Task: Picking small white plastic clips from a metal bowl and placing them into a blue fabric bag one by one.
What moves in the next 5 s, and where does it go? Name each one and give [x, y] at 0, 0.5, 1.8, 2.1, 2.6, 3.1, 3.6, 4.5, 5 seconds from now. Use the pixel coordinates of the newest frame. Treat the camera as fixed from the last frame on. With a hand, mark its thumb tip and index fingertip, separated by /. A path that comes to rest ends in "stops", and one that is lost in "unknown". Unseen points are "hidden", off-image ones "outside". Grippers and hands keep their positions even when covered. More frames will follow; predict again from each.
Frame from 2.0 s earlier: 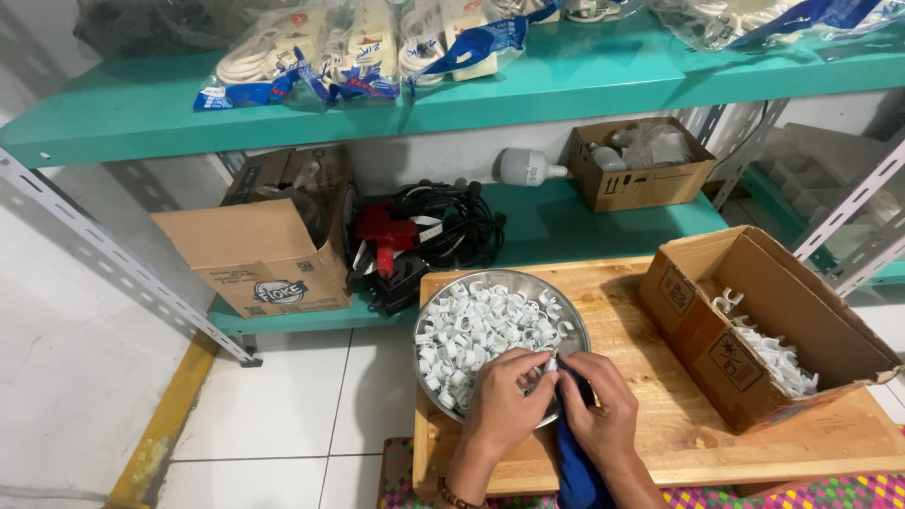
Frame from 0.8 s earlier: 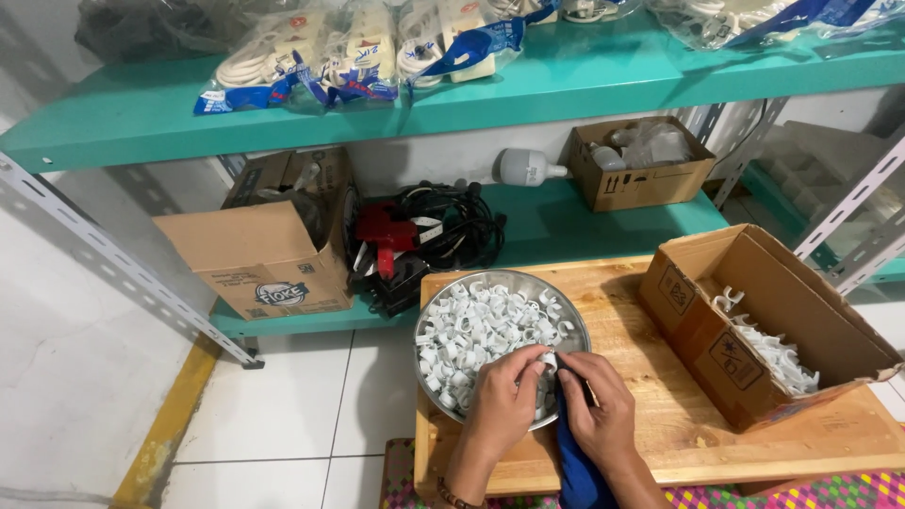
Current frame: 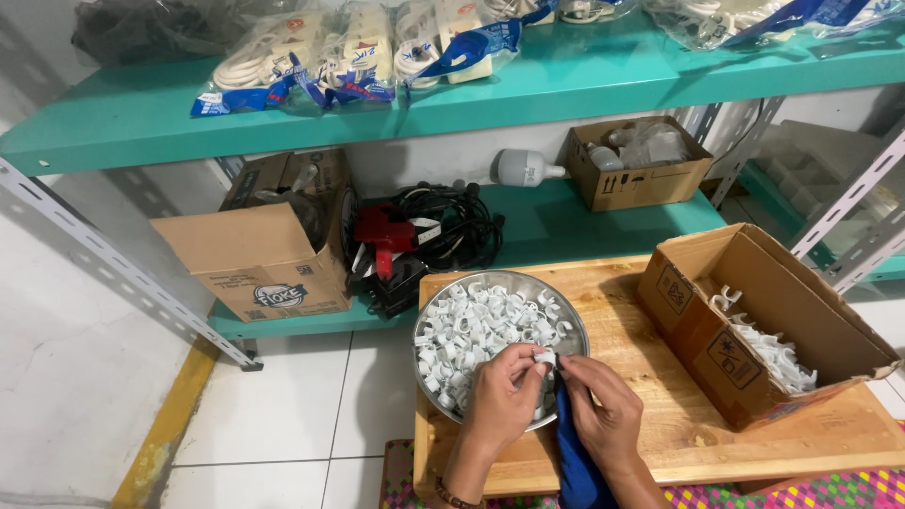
right hand: [568, 373]/[561, 364] [569, 370]/[563, 362] [567, 381]/[555, 370] [584, 365]/[591, 357] [550, 373]/[555, 359] [563, 373]/[554, 362] [573, 368]/[575, 352] [548, 379]/[540, 364] [551, 378]/[544, 364]

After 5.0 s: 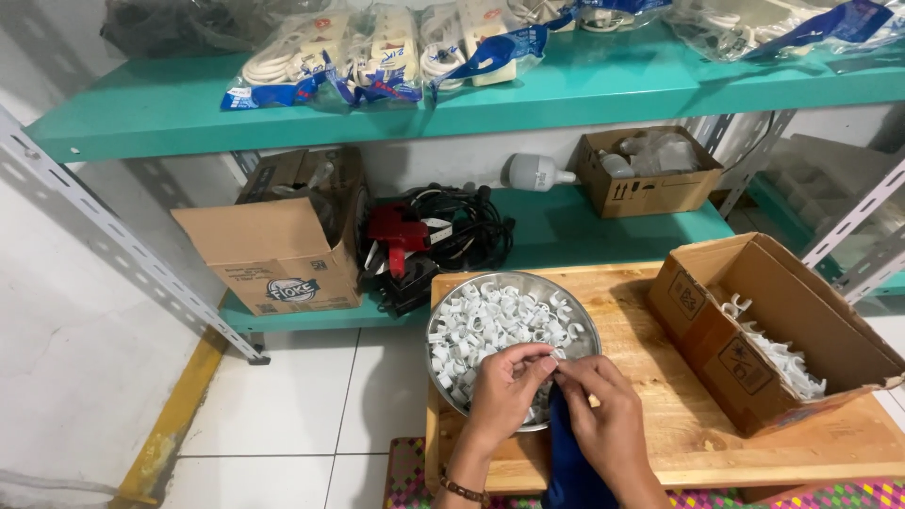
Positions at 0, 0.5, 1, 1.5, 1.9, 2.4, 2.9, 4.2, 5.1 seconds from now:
blue fabric cloth: [568, 452] [602, 453] [753, 461] [766, 461] [643, 459] [611, 454] [593, 452] [580, 453] [583, 451]
small white plastic clip: [557, 356] [600, 359] [784, 344] hidden hidden hidden hidden hidden hidden
left hand: [553, 360]/[556, 349] [601, 366]/[601, 351] [789, 343]/[773, 339] [769, 365]/[775, 357] [574, 379]/[572, 371] [565, 355]/[564, 351] [555, 358]/[558, 349] [557, 364]/[559, 351] [556, 363]/[562, 356]
right hand: [563, 379]/[556, 365] [617, 379]/[612, 369] [814, 375]/[825, 370] [779, 381]/[782, 372] [635, 379]/[634, 373] [606, 377]/[604, 373] [586, 377]/[582, 369] [571, 381]/[570, 374] [574, 379]/[568, 371]

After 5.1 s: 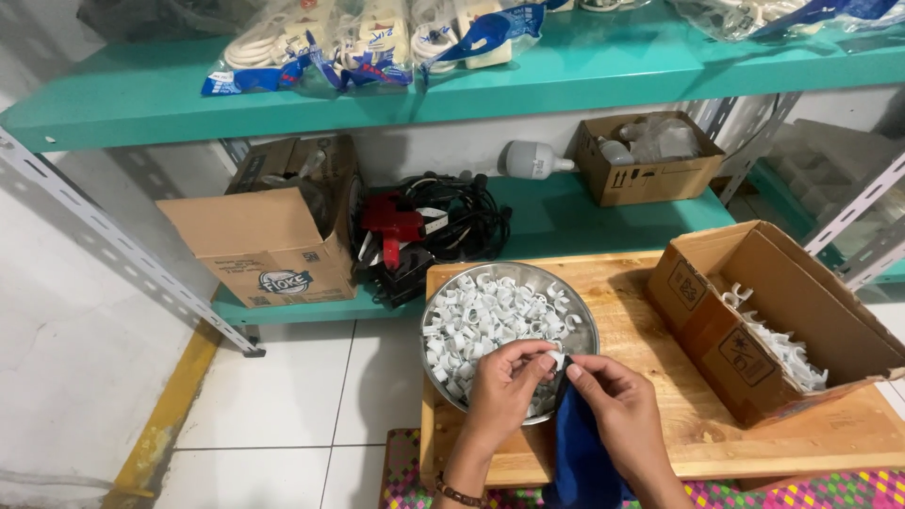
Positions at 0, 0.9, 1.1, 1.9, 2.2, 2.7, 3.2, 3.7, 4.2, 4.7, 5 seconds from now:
left hand: [551, 355]/[557, 348] [548, 362]/[559, 351] [544, 363]/[553, 356] [548, 367]/[554, 363] [550, 368]/[556, 364] [548, 369]/[556, 363] [570, 377]/[566, 359] [559, 370]/[563, 354] [559, 368]/[560, 349] [559, 366]/[559, 348] [550, 359]/[553, 346]

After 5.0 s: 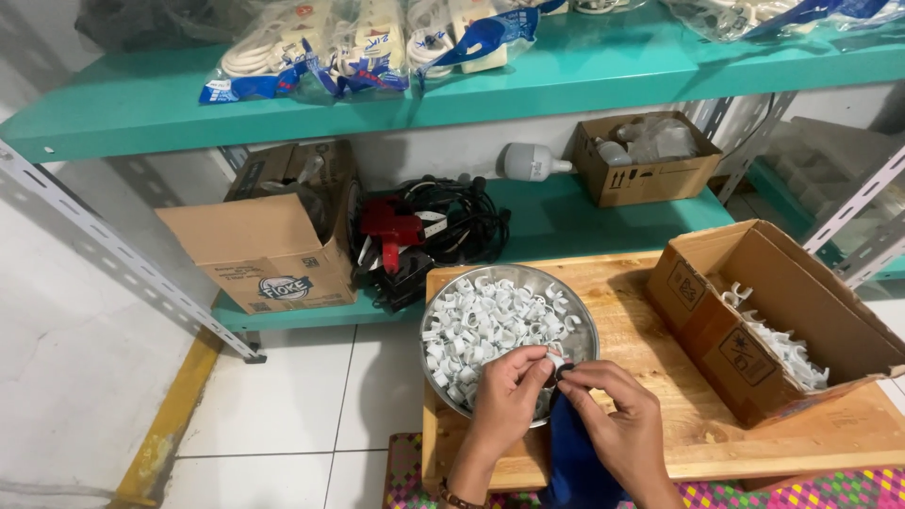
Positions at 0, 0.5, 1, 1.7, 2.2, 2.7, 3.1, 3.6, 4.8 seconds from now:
left hand: [550, 362]/[553, 348] [554, 365]/[561, 350] [546, 361]/[559, 353] [570, 374]/[566, 360] [556, 370]/[554, 348] [561, 371]/[561, 347] [557, 368]/[562, 349] stops
right hand: [564, 387]/[561, 382] [570, 377]/[565, 367] [566, 379]/[564, 364] [573, 374]/[573, 366] [576, 372]/[576, 366] [573, 379]/[573, 364] [560, 389]/[559, 364] [570, 388]/[574, 374] [565, 380]/[563, 363]

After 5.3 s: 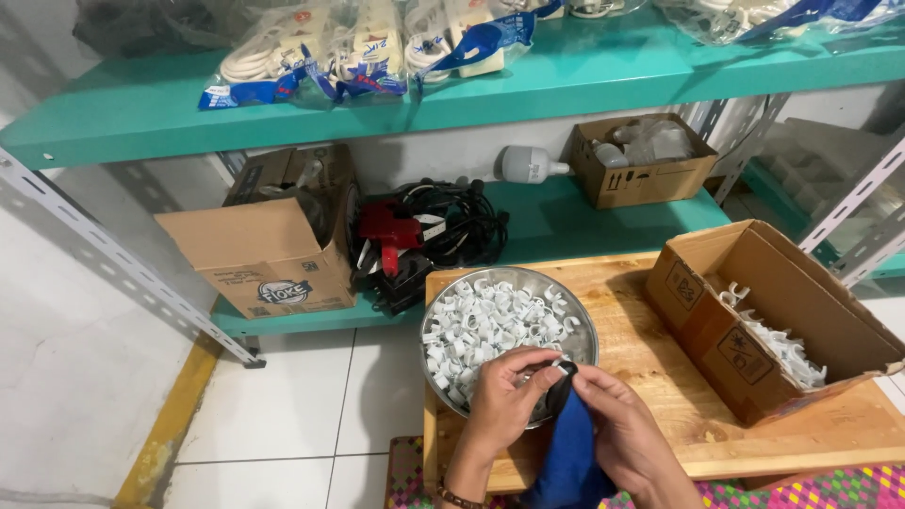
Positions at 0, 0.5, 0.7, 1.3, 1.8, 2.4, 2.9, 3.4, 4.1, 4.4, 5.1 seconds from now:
blue fabric cloth: [570, 447] [615, 458] [662, 451] [774, 445] [737, 452] [637, 464] [640, 459] [631, 456] [622, 438] [615, 417] [620, 434]
small white plastic clip: [560, 366] [568, 357] [645, 362] [801, 334] hidden hidden hidden hidden hidden hidden hidden
left hand: [560, 369]/[564, 355] [566, 362]/[566, 348] [646, 367]/[643, 356] [814, 321]/[772, 307] [719, 342]/[725, 338] [542, 382]/[540, 391] [540, 382]/[543, 390] [572, 368]/[572, 364] [568, 373]/[571, 352] stops
right hand: [574, 382]/[564, 373] [652, 388]/[649, 378] [702, 376]/[700, 363] [833, 346]/[831, 333] [738, 356]/[736, 337] [593, 371]/[587, 362] [587, 375]/[581, 367] [585, 370]/[583, 362] [585, 377]/[579, 366] [583, 371]/[581, 361] [580, 381]/[574, 371]

